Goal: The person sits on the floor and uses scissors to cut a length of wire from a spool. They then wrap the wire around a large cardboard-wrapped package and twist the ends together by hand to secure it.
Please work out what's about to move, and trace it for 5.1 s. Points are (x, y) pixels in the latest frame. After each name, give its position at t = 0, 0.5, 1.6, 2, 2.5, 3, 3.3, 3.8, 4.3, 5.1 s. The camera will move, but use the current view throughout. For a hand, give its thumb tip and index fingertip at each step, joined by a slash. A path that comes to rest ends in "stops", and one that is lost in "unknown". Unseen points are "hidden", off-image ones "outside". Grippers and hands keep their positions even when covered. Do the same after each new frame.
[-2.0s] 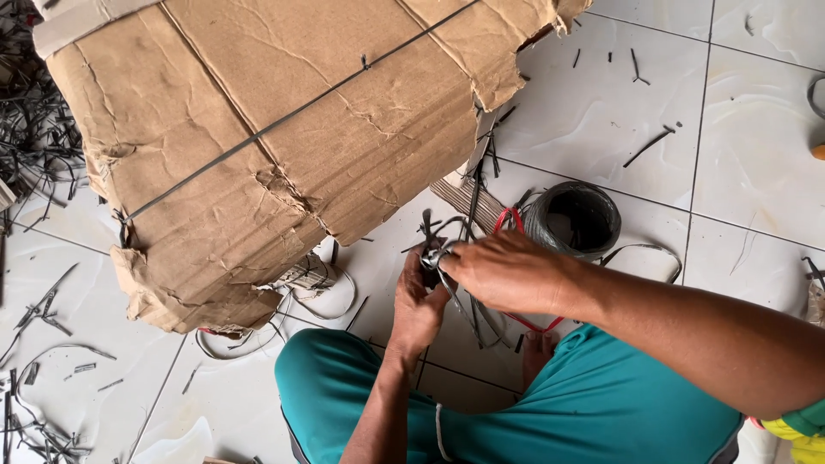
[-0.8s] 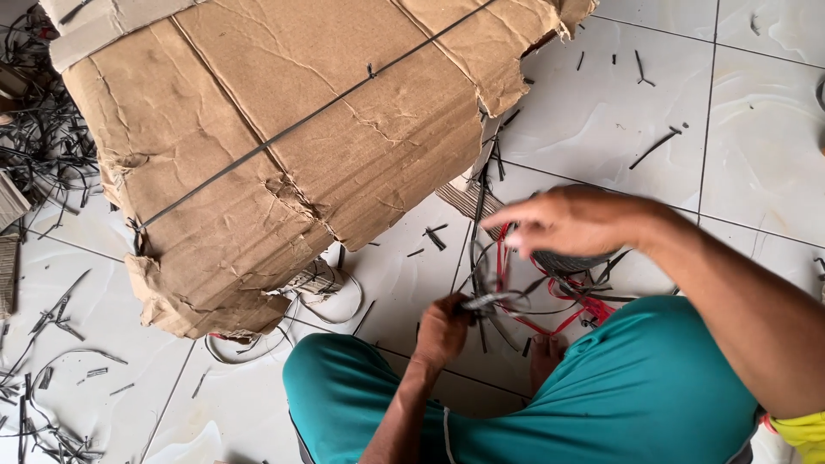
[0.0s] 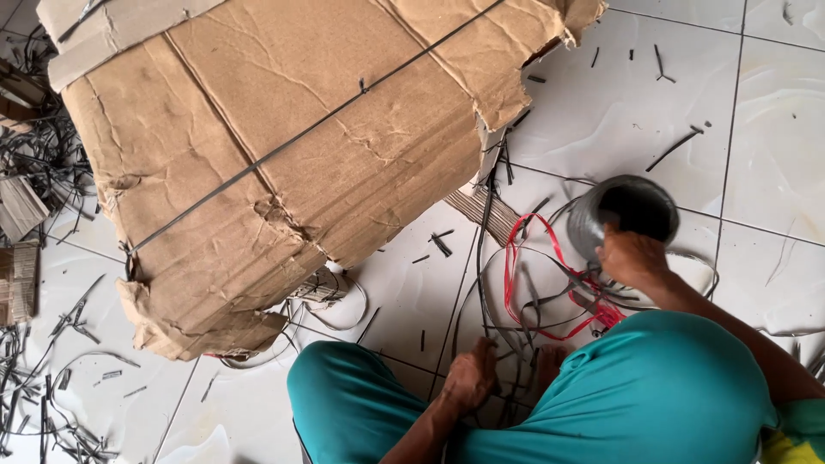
gray twine spool: (623, 220) (667, 221) stops
long gray twine strand: hidden hidden (534, 210) (691, 129) (600, 152) (564, 200) (582, 187) (636, 195) (422, 226) (444, 212)
tangled bunch of twine scraps: (505, 374) (502, 362) (463, 375) stops
left hand: (493, 348)/(493, 349) (480, 343)/(480, 337) (455, 349)/(442, 321) (469, 343)/(449, 300) (537, 308)/(532, 321) (385, 290)/(391, 299) (387, 294)/(390, 295) (382, 299)/(377, 293) (417, 270)/(427, 241) (444, 248)/(451, 251)
right hand: (599, 248)/(611, 235) (582, 224)/(587, 196) (562, 247)/(567, 249) (682, 169)/(689, 178) (609, 187)/(614, 196) outside outside (744, 6)/(729, 27) (451, 249)/(450, 244) (454, 222)/(445, 229)

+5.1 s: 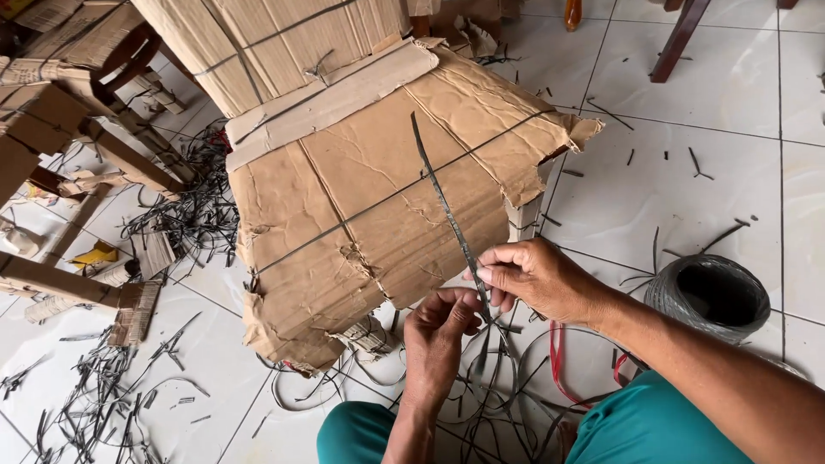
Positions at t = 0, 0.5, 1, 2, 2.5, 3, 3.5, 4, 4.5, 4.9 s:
long gray twine strand: (472, 268) (457, 278) (453, 280) (470, 271) (454, 286) (451, 279) (456, 286) (449, 287) (447, 290) (458, 277)
left hand: (470, 294)/(476, 299) (467, 296)/(476, 308) (460, 303)/(474, 309) (471, 308)/(479, 310) (455, 303)/(471, 318) (452, 304)/(455, 299) (447, 307)/(460, 309) (449, 308)/(453, 314) (446, 304)/(454, 311) (471, 329)/(476, 336)
right hand: (479, 275)/(473, 283) (481, 282)/(466, 285) (471, 291)/(471, 295) (472, 261)/(471, 266) (464, 289)/(461, 287) (468, 295)/(470, 298) (473, 297)/(472, 302) (472, 301)/(471, 305) (469, 305)/(468, 311) (453, 294)/(458, 292)

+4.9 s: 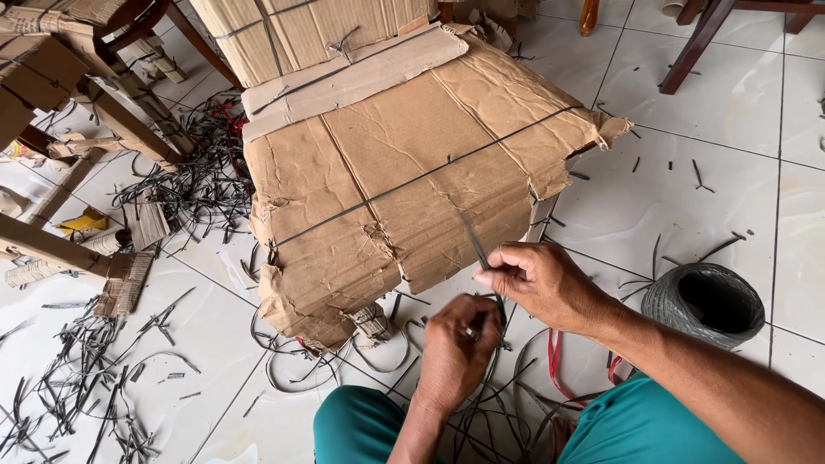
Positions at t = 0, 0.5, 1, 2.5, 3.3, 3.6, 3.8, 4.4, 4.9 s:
long gray twine strand: (485, 264) (472, 272) (486, 264) (565, 182) (461, 214) (502, 242) (483, 255) (476, 254) (467, 254)
left hand: (494, 317)/(499, 324) (467, 277)/(471, 269) (468, 279)/(474, 275) (471, 330)/(480, 346) (460, 314)/(443, 304) (497, 327)/(498, 329) (488, 320)/(492, 324) (489, 319)/(494, 323) (480, 308)/(482, 311)
right hand: (480, 280)/(483, 279) (474, 291)/(510, 300) (484, 283)/(489, 305) (550, 204)/(542, 207) (506, 323)/(512, 330) (496, 311)/(508, 306) (508, 257)/(506, 249) (492, 289)/(501, 300) (499, 296)/(501, 305)

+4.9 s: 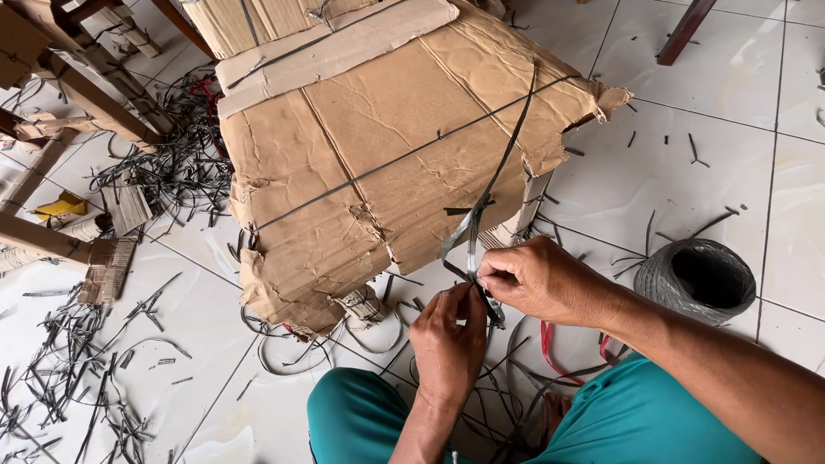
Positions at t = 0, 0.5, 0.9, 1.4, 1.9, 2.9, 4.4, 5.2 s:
long gray twine strand: (459, 235) (457, 234) (457, 234) (456, 234) (452, 234) (452, 234) (445, 235) (441, 235)
left hand: (472, 290)/(475, 293) (473, 291)/(482, 300) (472, 293)/(478, 300) (470, 291)/(472, 296) (471, 292)/(472, 296) (471, 292)/(474, 302) (473, 299)/(482, 311) (470, 303)/(469, 305)
right hand: (492, 278)/(494, 286) (490, 282)/(489, 284) (498, 285)/(492, 281) (481, 288)/(481, 285) (482, 281)/(484, 285) (485, 289)/(483, 291) (487, 287)/(489, 294) (480, 285)/(475, 291)

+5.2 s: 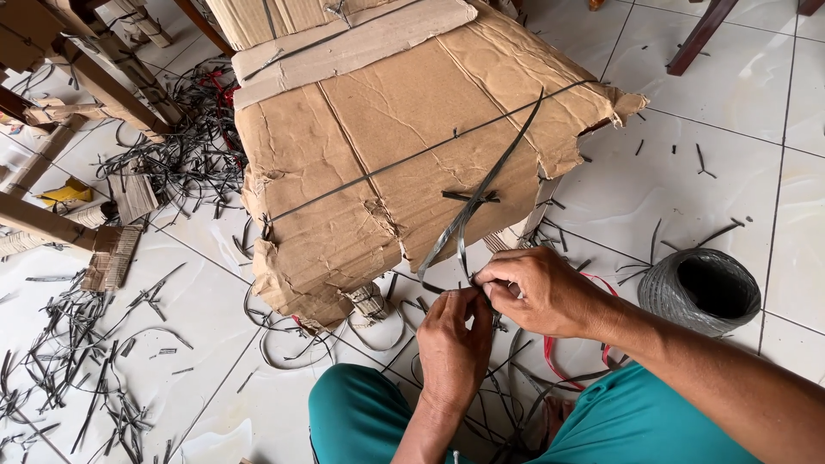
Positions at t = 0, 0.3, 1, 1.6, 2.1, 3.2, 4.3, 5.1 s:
long gray twine strand: (454, 232) (454, 231) (456, 234) (456, 236) (458, 239) (451, 245) (455, 258) (464, 278)
left hand: (479, 301)/(479, 303) (486, 297)/(484, 295) (473, 296)/(479, 308) (472, 294)/(478, 288) (473, 286)/(475, 294) (461, 284)/(455, 299) (458, 293)/(438, 296) (468, 297)/(436, 290)
right hand: (491, 283)/(485, 289) (492, 281)/(506, 296) (496, 281)/(500, 295) (494, 283)/(493, 291) (487, 284)/(490, 292) (478, 291)/(483, 285) (483, 290)/(482, 293) (489, 291)/(494, 301)

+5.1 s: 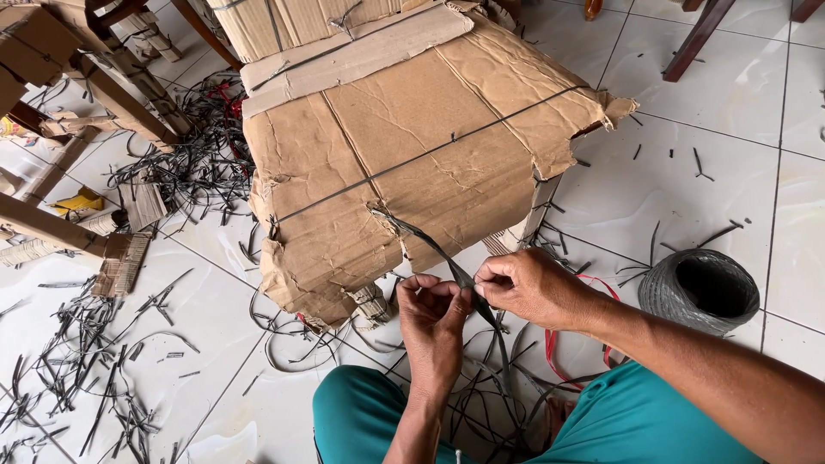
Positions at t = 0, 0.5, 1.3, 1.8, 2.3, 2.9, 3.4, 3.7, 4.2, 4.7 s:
long gray twine strand: (462, 276) (471, 275) (465, 280) (466, 286) (476, 252) (413, 275) (384, 309) (417, 304) (467, 285) (458, 255)
left hand: (465, 294)/(434, 288) (474, 301)/(454, 294) (468, 299)/(444, 293) (470, 298)/(444, 287) (419, 299)/(422, 305) (269, 337)/(278, 335) (174, 408)/(185, 417) (177, 441)/(187, 433) (408, 335)/(404, 284) (397, 297)/(405, 309)
right hand: (486, 288)/(490, 298) (497, 285)/(494, 288) (492, 290)/(493, 295) (492, 289)/(493, 294) (536, 211)/(529, 207) (529, 235)/(548, 234) (562, 212)/(591, 221) (614, 168)/(633, 190) (489, 269)/(510, 282) (534, 216)/(540, 221)

